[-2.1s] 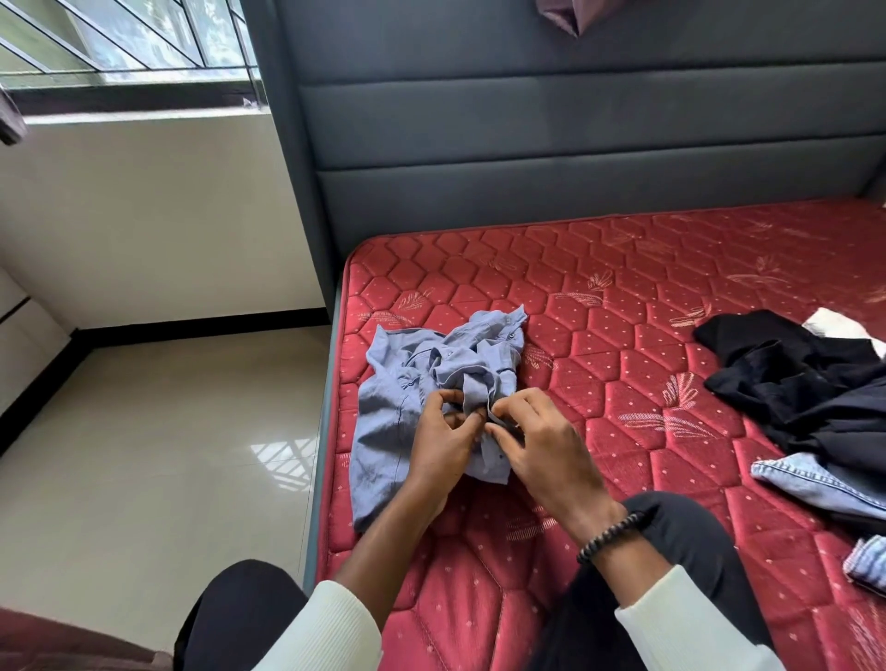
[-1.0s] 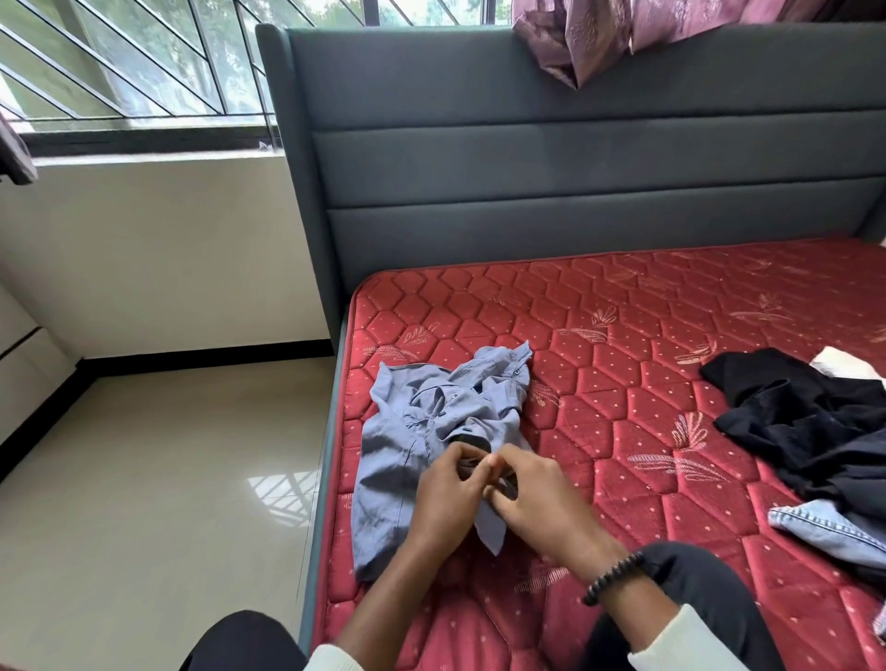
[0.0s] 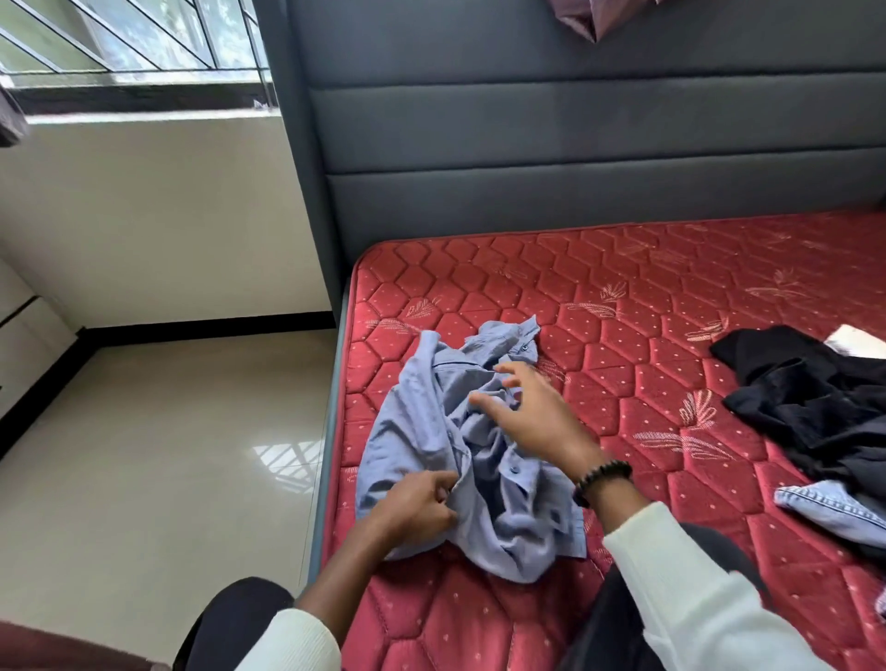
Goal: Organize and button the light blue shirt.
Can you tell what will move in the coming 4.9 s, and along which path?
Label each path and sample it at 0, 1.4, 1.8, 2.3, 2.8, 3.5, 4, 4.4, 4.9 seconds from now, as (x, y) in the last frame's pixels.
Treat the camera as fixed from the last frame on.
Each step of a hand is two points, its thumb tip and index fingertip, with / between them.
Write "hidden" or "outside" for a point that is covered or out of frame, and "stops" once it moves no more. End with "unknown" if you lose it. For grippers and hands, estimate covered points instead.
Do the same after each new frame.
light blue button-up shirt: (464, 450) (357, 376) (429, 222) outside outside (487, 28) (499, 64) outside (497, 99)
left hand: (446, 517)/(440, 507) (307, 226)/(331, 251) (319, 8)/(312, 91) outside outside outside outside outside outside
right hand: (473, 397)/(491, 377) (424, 279)/(415, 276) (489, 78)/(492, 69) outside outside outside outside outside outside

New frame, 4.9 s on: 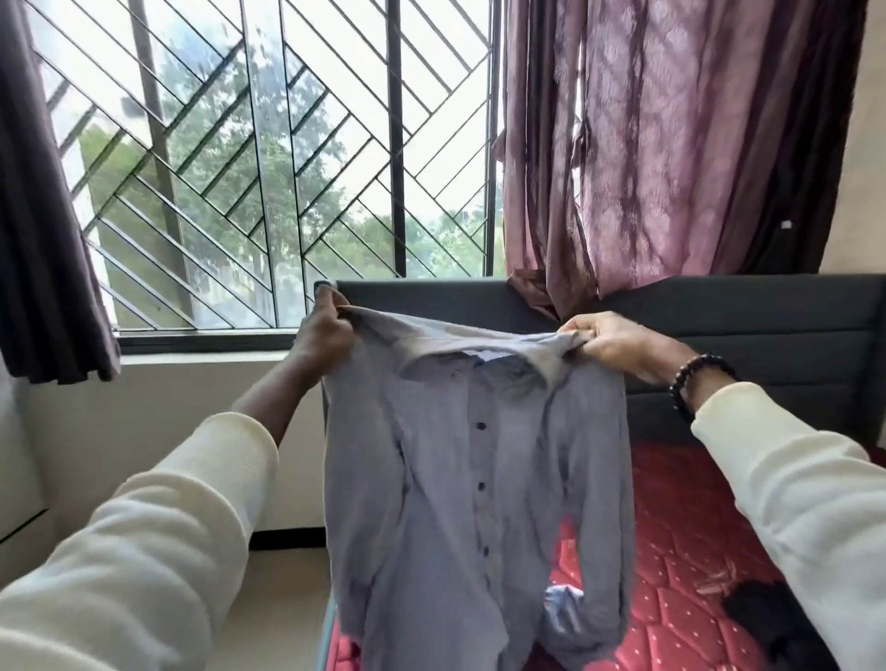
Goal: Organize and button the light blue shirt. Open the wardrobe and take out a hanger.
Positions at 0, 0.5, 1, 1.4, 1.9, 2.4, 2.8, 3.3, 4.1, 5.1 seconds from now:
light blue button-up shirt: (471, 498) (478, 460) (481, 497) (481, 571) (470, 595) (454, 514) (459, 563) (420, 480) hidden hidden
left hand: (336, 325)/(345, 310) (379, 299)/(379, 331) (384, 293)/(350, 329) (391, 360)/(354, 393) (375, 433)/(355, 466) (405, 419)/(390, 434) (408, 506)/(407, 494) (388, 427)/(384, 414) (25, 123)/(19, 120) outside
right hand: (573, 357)/(556, 354) (557, 296)/(577, 345) (570, 361)/(595, 367) (569, 393)/(584, 431) (541, 447)/(574, 486) (496, 430)/(509, 440) (503, 497)/(508, 491) (436, 425)/(449, 405) (99, 127)/(122, 128) outside

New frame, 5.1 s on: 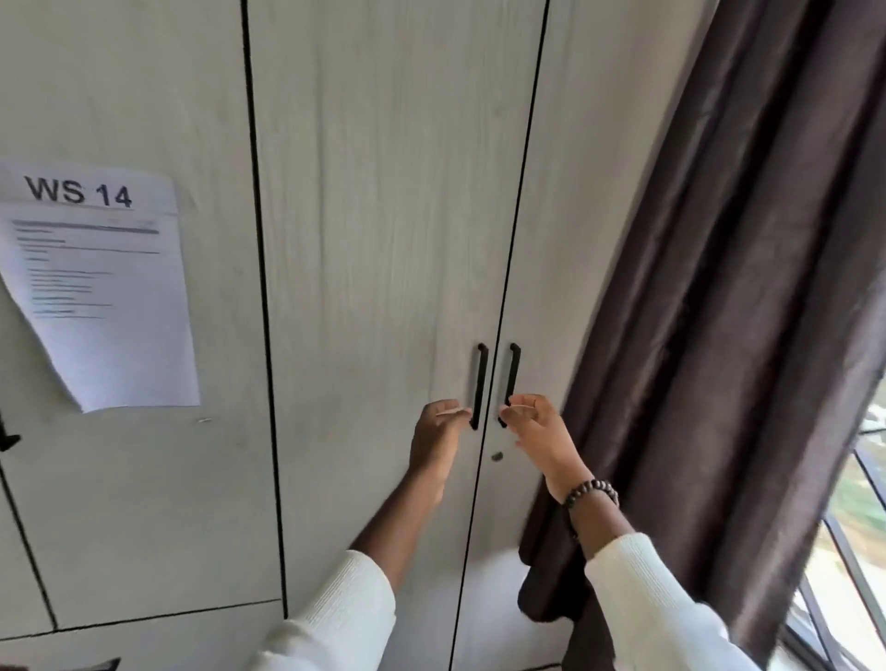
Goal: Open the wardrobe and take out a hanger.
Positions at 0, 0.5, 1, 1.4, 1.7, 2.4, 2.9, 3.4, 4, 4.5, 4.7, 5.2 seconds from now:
left wardrobe door: (381, 318) (367, 330) (368, 340) (330, 352) (285, 340) (330, 331) (316, 342) (320, 346) (330, 366) (233, 412) (178, 408) (173, 370)
right wardrobe door: (554, 291) (543, 309) (575, 313) (707, 383) (803, 409) (835, 420) outside outside (868, 462) stops
left hand: (473, 412)/(464, 405) (499, 359)/(494, 362) (512, 378)/(501, 385) (487, 450)/(453, 452) (428, 501)/(378, 475) (461, 504)/(495, 432) (507, 482)/(508, 454) (501, 508)/(499, 466) (477, 543)/(459, 502) (238, 661)/(225, 583) outside/(97, 620) (311, 603)/(280, 556)
right hand: (500, 408)/(509, 403) (506, 350)/(499, 363) (528, 371)/(529, 382) (638, 431)/(655, 432) (710, 453)/(732, 453) (720, 484)/(778, 442) (726, 495)/(701, 453) (716, 498)/(697, 462) (494, 457)/(471, 435) (213, 553)/(194, 513) (159, 599)/(149, 541) (411, 528)/(407, 477)

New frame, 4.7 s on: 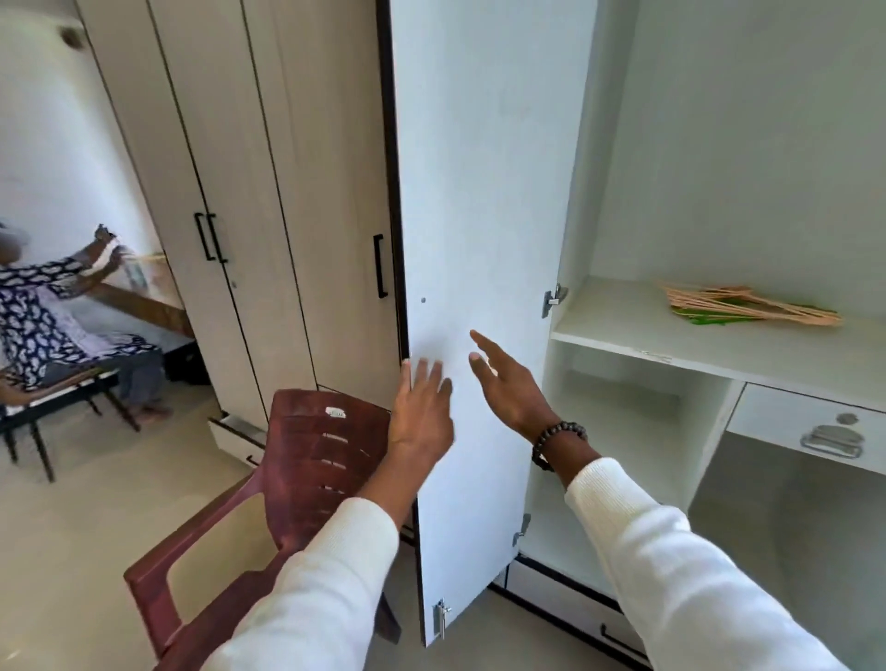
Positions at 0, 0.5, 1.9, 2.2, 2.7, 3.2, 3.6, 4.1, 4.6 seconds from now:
left wardrobe door: (482, 304) (483, 278) (483, 278) (483, 278) (483, 278) hidden hidden hidden hidden
bunch of peach and green hangers: (748, 307) (748, 307) (748, 307) (748, 307) (748, 307) (748, 307) (737, 299) (739, 296) (791, 298)
left hand: (443, 408)/(444, 368) (544, 414)/(532, 380) outside outside (817, 362)/(828, 361) (748, 313)/(749, 314) (737, 318)/(743, 321) (720, 292)/(717, 299) (764, 283)/(763, 287)
right hand: (474, 357)/(472, 334) (629, 398)/(638, 366) outside outside (854, 378)/(855, 361) (764, 321)/(751, 297) (743, 312)/(736, 310) (725, 317)/(718, 311) (817, 308)/(871, 301)

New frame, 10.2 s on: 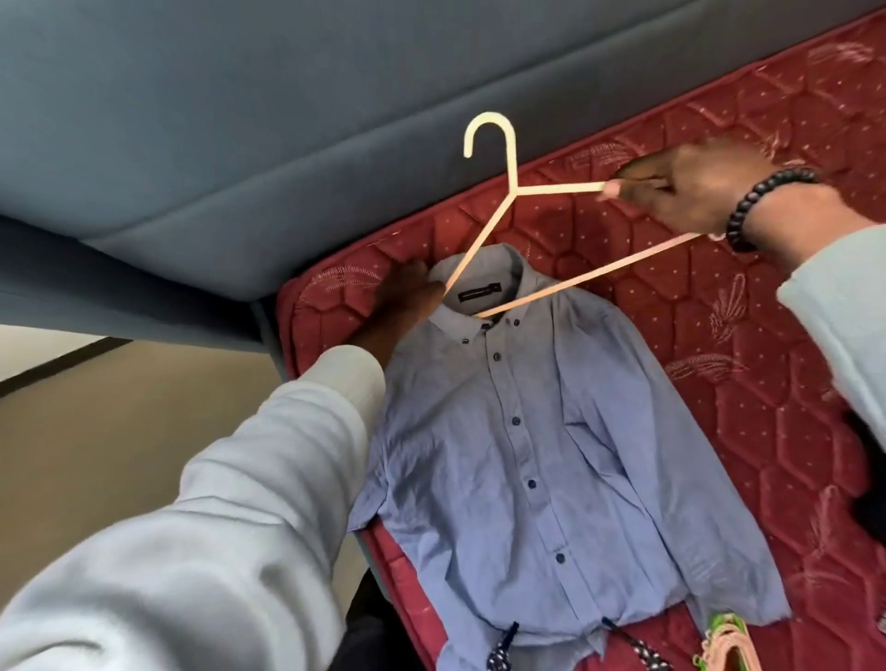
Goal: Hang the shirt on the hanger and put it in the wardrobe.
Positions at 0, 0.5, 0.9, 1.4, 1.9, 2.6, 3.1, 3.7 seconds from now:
light blue button-up shirt: (533, 463) (528, 535) hidden hidden hidden hidden hidden hidden
peach plastic hanger: (533, 235) (472, 328) hidden hidden hidden hidden hidden hidden
left hand: (441, 286)/(428, 283) (453, 281)/(455, 291) unknown
right hand: (606, 187)/(606, 195) (573, 276)/(569, 297) unknown

